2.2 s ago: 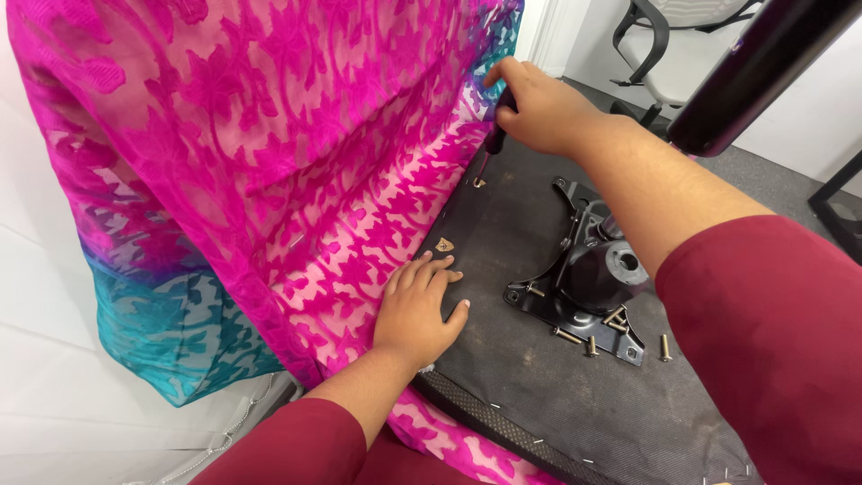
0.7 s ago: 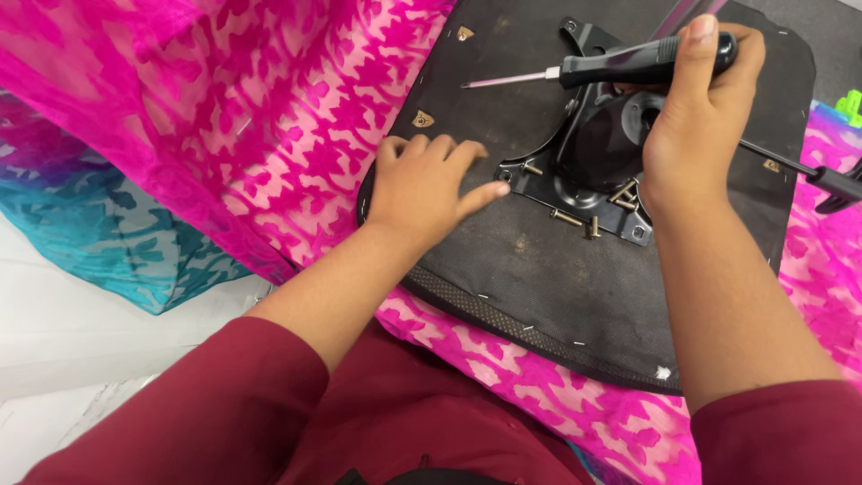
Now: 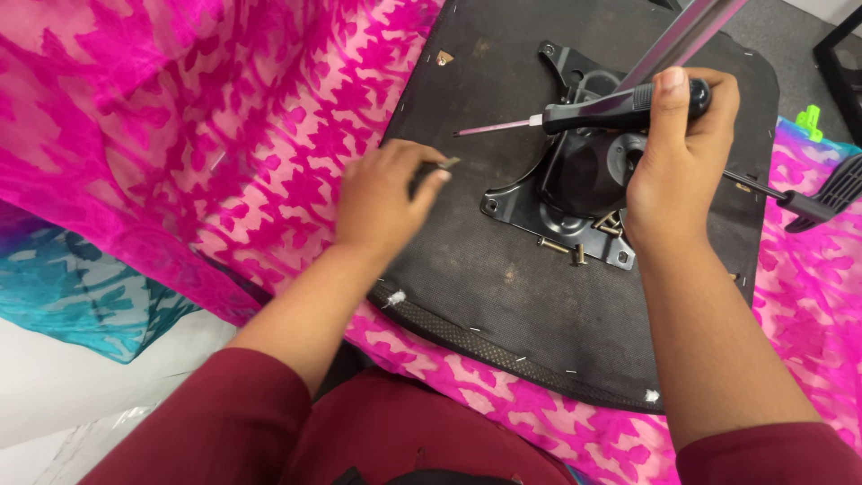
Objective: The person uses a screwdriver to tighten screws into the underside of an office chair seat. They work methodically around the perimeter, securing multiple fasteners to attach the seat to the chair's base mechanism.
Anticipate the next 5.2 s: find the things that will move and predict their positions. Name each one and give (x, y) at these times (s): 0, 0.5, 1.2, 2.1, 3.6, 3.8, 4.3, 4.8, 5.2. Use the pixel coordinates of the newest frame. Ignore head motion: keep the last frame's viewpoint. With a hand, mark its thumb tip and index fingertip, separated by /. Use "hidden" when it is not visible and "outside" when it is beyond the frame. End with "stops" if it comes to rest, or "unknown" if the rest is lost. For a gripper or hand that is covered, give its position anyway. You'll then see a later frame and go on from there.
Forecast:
black-handled screwdriver: (582, 115) (585, 110) (588, 114) (468, 78) (448, 75) (446, 76) (412, 74) (404, 66) (384, 59)
metal screw: (447, 163) (394, 145) (401, 142) stops
left hand: (443, 175)/(437, 159) (393, 147)/(396, 131) (402, 147)/(402, 131) (405, 147)/(405, 132) (408, 148)/(408, 132) (407, 148)/(410, 134) (406, 149)/(406, 133) (412, 160)/(404, 135) (420, 163)/(403, 134)
right hand: (675, 79)/(663, 98) (683, 78)/(670, 94) (683, 75)/(675, 92) (497, 21)/(532, 15) outside/(526, 12) outside/(519, 10) (403, 17)/outside outside outside

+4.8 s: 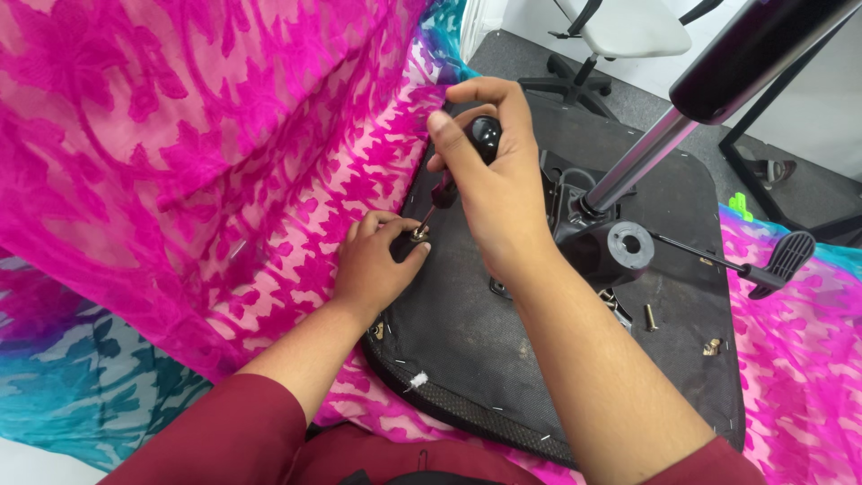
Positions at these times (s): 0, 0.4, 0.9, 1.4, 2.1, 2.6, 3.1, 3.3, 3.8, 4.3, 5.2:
black-handled screwdriver: (450, 183) (439, 180) (449, 180) (445, 169) (436, 170) (435, 166) (439, 167) (442, 171) (450, 172) (443, 173) (436, 173)
right hand: (446, 128)/(453, 101) (464, 102)/(431, 101) (446, 97)/(477, 111) (476, 80)/(445, 100) (439, 103)/(449, 116) (427, 84)/(421, 100) (461, 90)/(434, 88) (462, 90)/(453, 95) (470, 85)/(444, 95) (434, 97)/(464, 104) (446, 95)/(449, 103)

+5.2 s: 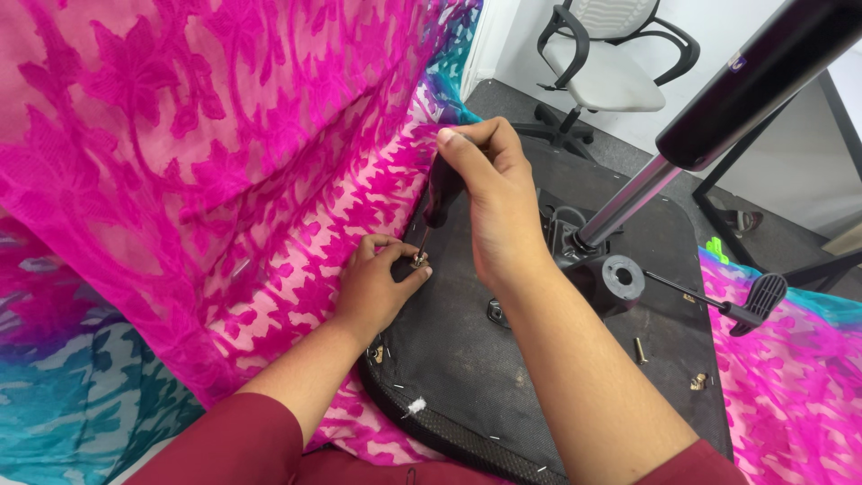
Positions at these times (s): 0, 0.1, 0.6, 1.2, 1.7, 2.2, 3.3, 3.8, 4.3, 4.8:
black-handled screwdriver: (439, 202) (439, 203) (448, 204) (436, 210) (445, 208) (431, 206) (449, 206) (457, 208) (458, 209) (459, 217)
left hand: (427, 273)/(413, 252) (428, 274)/(413, 253) (428, 273)/(415, 250) (428, 269)/(407, 225) stops
right hand: (453, 134)/(454, 140) (450, 134)/(461, 139) (471, 139)/(445, 143) (442, 144)/(450, 150) (472, 133)/(440, 143) (426, 141)/(433, 149) (456, 137)/(477, 149) (496, 135)/(464, 150) (499, 145)/(485, 159) (504, 140)/(470, 167)

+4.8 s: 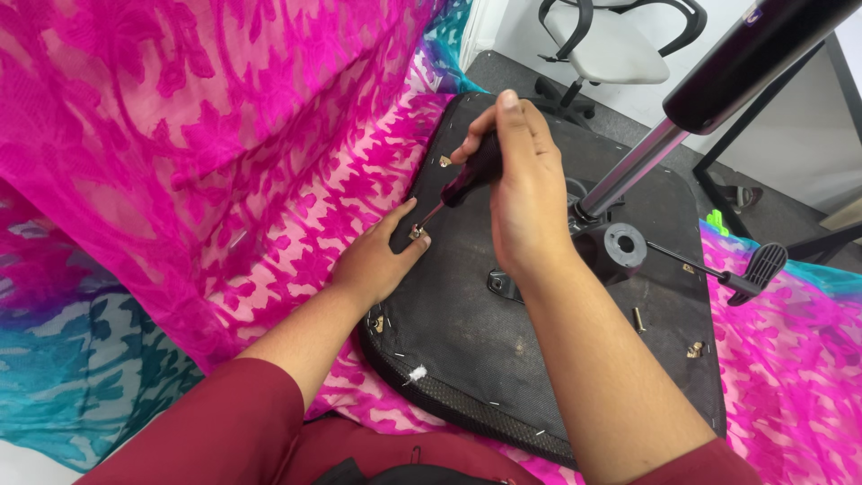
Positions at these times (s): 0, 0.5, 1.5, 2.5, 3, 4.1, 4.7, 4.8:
black-handled screwdriver: (463, 181) (445, 174) (441, 174) (445, 177) (450, 172) (431, 175) (443, 173) (442, 174)
right hand: (511, 97)/(475, 127) (463, 113)/(461, 121) (464, 117)/(451, 119) (461, 121)/(465, 120) (491, 116)/(451, 107) (443, 125)/(440, 108) (476, 124)/(443, 101) (473, 122)/(442, 115)

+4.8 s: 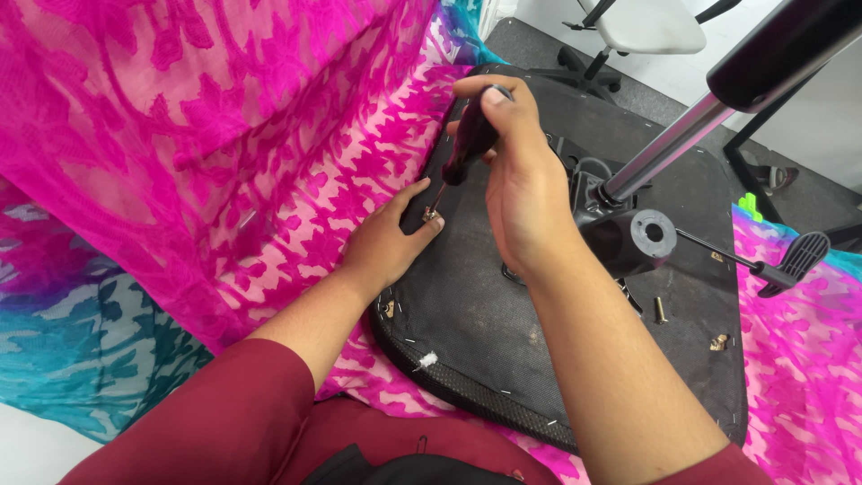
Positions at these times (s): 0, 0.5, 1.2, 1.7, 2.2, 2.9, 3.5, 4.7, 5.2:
right hand: (499, 99)/(464, 90) (478, 102)/(487, 83) (489, 102)/(506, 97) (511, 97)/(477, 92) (484, 101)/(489, 96) (478, 105)/(501, 96) (476, 110)/(480, 102) (504, 96)/(480, 89) (477, 113)/(481, 107)

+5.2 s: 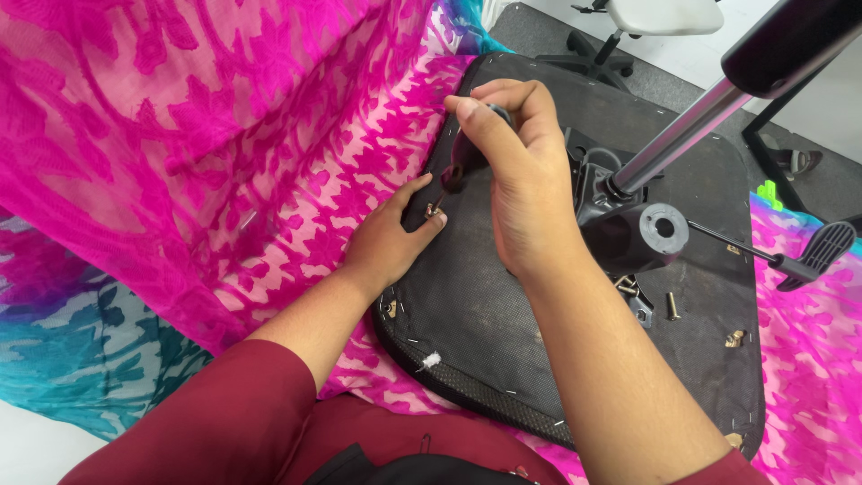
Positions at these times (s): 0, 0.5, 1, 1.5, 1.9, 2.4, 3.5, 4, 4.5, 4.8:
right hand: (477, 107)/(482, 100) (507, 104)/(464, 78) (483, 97)/(486, 91) (480, 99)/(485, 90) (504, 94)/(476, 74) (470, 109)/(495, 100) (517, 105)/(489, 71) (473, 110)/(509, 97) (491, 105)/(476, 96) (472, 113)/(502, 102)

